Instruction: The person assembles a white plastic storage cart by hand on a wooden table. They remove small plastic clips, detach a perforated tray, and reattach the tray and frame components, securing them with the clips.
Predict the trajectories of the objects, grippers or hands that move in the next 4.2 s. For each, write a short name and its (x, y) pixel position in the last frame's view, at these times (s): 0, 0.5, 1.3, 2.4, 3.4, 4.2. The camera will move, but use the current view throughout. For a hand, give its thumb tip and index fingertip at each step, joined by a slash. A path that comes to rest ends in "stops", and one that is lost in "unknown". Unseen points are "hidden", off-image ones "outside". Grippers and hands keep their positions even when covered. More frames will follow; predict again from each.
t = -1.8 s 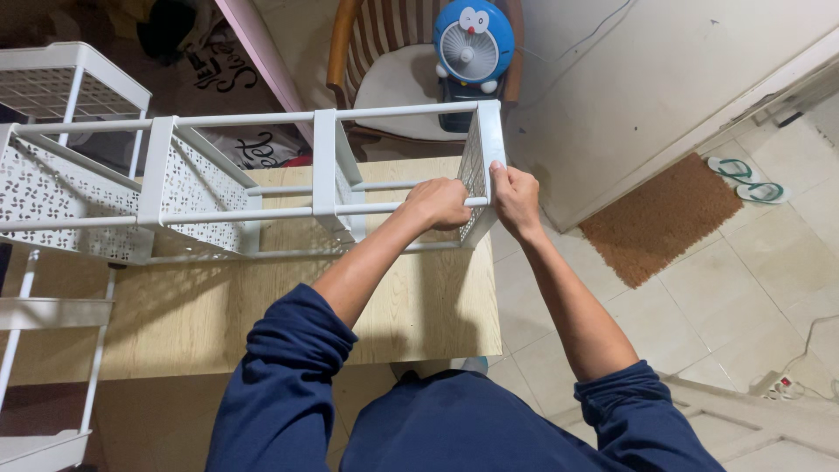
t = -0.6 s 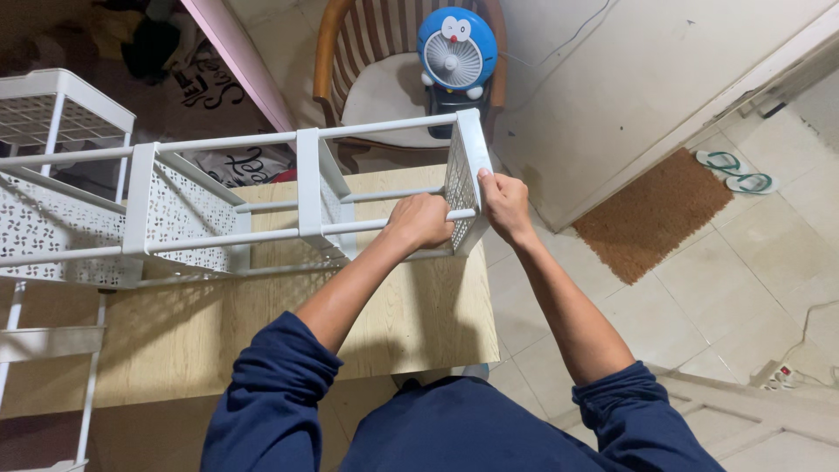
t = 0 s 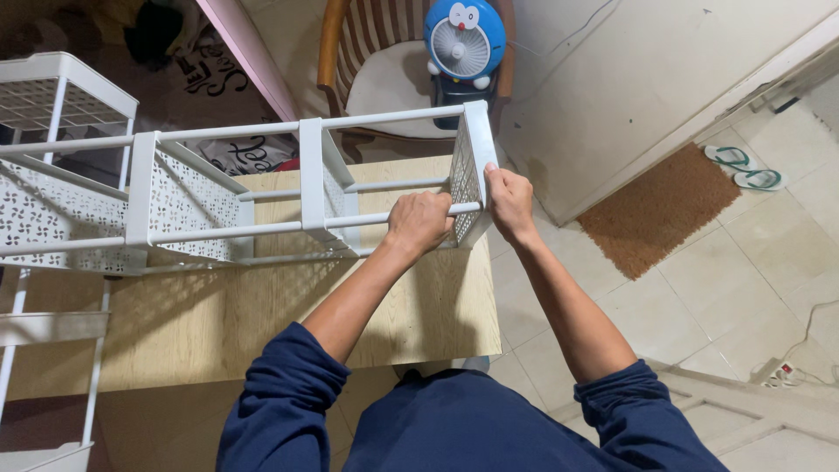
white perforated plastic tray: (472, 173) (473, 172) (484, 168) (517, 246) (547, 220) (537, 276)
left hand: (447, 213)/(440, 212) (456, 170)/(435, 172) (464, 190)/(439, 205) (525, 193)/(500, 201) (510, 245)/(497, 213) (488, 288)/(483, 257)
right hand: (491, 165)/(488, 190) (494, 163)/(488, 190) (504, 174)/(495, 197) (528, 289)/(526, 308) (593, 259)/(589, 234) (586, 283)/(588, 264)

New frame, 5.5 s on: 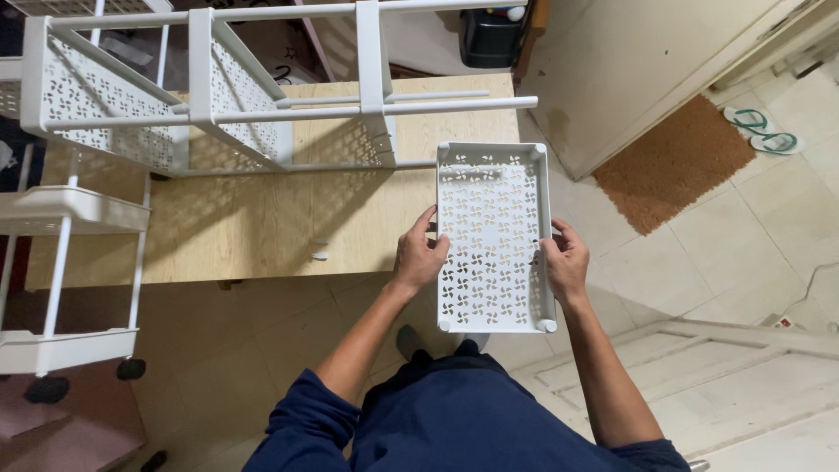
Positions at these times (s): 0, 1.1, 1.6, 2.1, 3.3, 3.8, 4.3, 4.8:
white perforated plastic tray: (494, 237) (467, 264) (444, 237) (430, 233) (421, 228) (424, 226) (426, 227) (413, 223)
left hand: (444, 235)/(436, 204) (401, 183)/(401, 184) (351, 203)/(353, 202) (339, 241)/(338, 235) (350, 242)/(352, 241) (355, 239)/(357, 237) (361, 241)/(359, 237) (334, 268)/(326, 255)
right hand: (545, 240)/(545, 220) (500, 239)/(495, 218) (533, 239)/(544, 225) (514, 241)/(515, 225) (489, 224)/(490, 210) (490, 221)/(492, 207) (490, 221)/(495, 207) (447, 242)/(448, 229)

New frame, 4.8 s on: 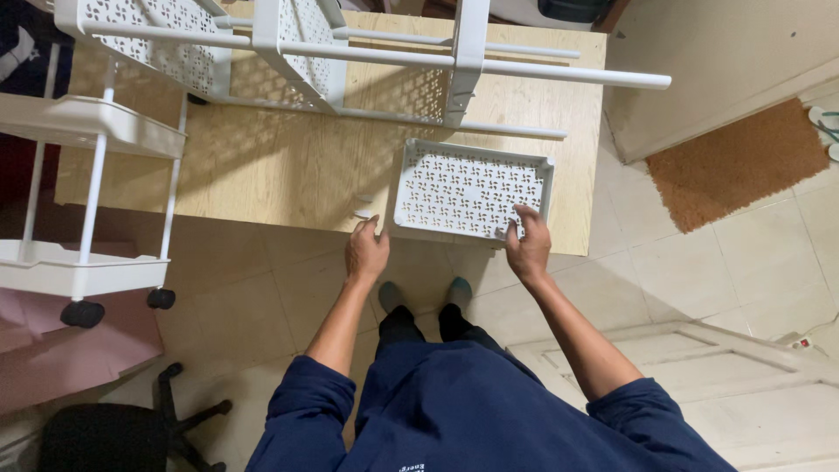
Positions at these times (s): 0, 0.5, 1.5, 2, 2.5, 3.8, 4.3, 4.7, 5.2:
small white plastic clip: (363, 214) (363, 214) (362, 214) (383, 204) (422, 189) (444, 149) (444, 145) (435, 143) (435, 143)
left hand: (385, 230)/(376, 214) (351, 226)/(350, 213) (355, 215)/(356, 212) (375, 207)/(377, 203) (414, 190)/(417, 185) (436, 152)/(434, 157) (437, 149)/(437, 148) (425, 170)/(425, 161) (376, 201)/(376, 191)
right hand: (513, 221)/(516, 207) (401, 230)/(399, 219) (367, 220)/(372, 209) (391, 213)/(396, 203) (429, 196)/(432, 186) (453, 153)/(451, 148) (453, 156)/(454, 143) (446, 175)/(451, 164) (405, 203)/(409, 192)

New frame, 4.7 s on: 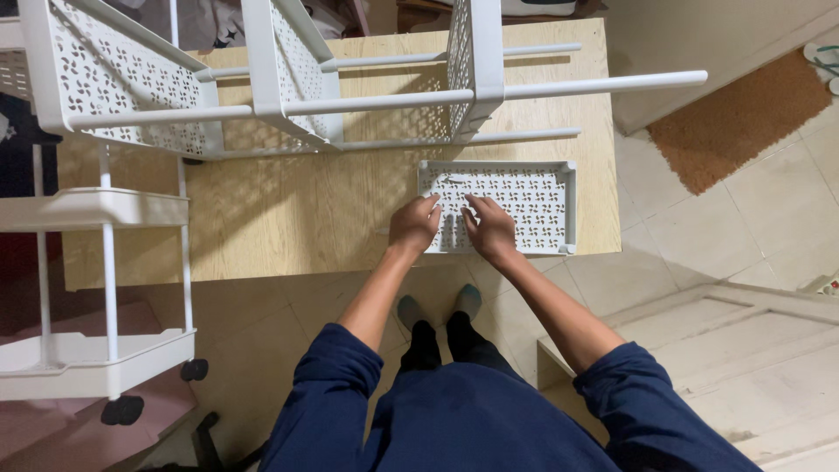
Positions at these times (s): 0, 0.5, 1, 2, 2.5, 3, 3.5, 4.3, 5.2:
small white plastic clip: (384, 232) (384, 232) (384, 232) (387, 236) (429, 214) (448, 190) (446, 182) (449, 187) (331, 207)
left hand: (440, 207)/(438, 196) (395, 247)/(393, 236) (373, 250)/(371, 240) (380, 239)/(381, 232) (424, 216)/(426, 210) (441, 191)/(442, 192) (439, 188)/(438, 192) (440, 197)/(436, 192) (415, 225)/(400, 216)
right hand: (464, 210)/(468, 197) (427, 247)/(429, 234) (392, 252)/(396, 235) (395, 243)/(397, 231) (439, 219)/(440, 212) (456, 197)/(457, 191) (454, 190)/(456, 191) (464, 195)/(463, 180) (550, 216)/(565, 201)

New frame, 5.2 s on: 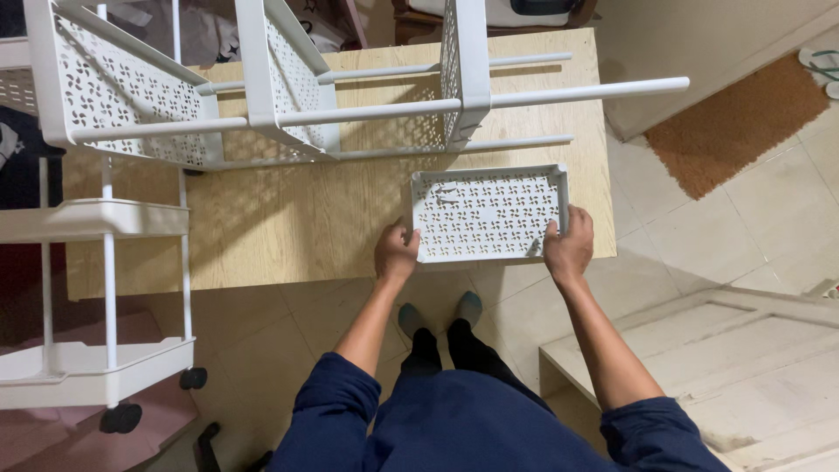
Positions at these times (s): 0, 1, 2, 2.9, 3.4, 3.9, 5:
white perforated plastic tray: (489, 214) (416, 229) (382, 231) (377, 219) stops
white cart pole: (590, 92) (590, 92) (590, 92) (590, 92) (590, 92) (585, 74) (586, 81)
left hand: (418, 231)/(403, 223) (340, 250)/(341, 242) (306, 252)/(305, 243) (371, 261)/(366, 244) (455, 206)/(447, 174) (455, 103)/(441, 54) (445, 87)/(442, 108)
right hand: (553, 221)/(568, 205) (493, 235)/(495, 220) (456, 243)/(459, 226) (462, 243)/(473, 219) (511, 205)/(526, 177) (513, 101)/(525, 74) (499, 94)/(529, 101)

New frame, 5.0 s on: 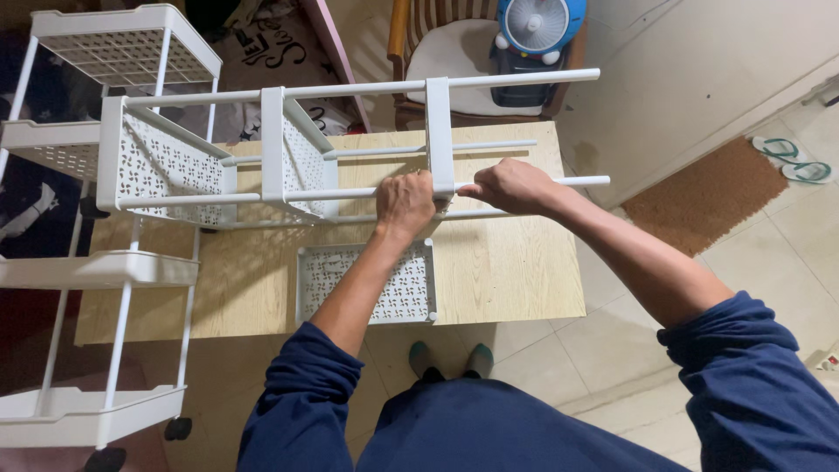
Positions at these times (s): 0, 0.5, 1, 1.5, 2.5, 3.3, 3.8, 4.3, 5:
left hand: (422, 181)/(420, 197) (423, 185)/(421, 196) (423, 184)/(421, 196) (425, 188)/(424, 195) (434, 197)/(423, 201) (422, 197)/(423, 199) stops
right hand: (462, 192)/(490, 196) (461, 192)/(493, 199) (459, 193)/(484, 199) (459, 195)/(489, 189) (467, 197)/(499, 201) (463, 189)/(504, 204) (463, 202)/(498, 200) (474, 186)/(506, 208) (475, 201)/(512, 198)

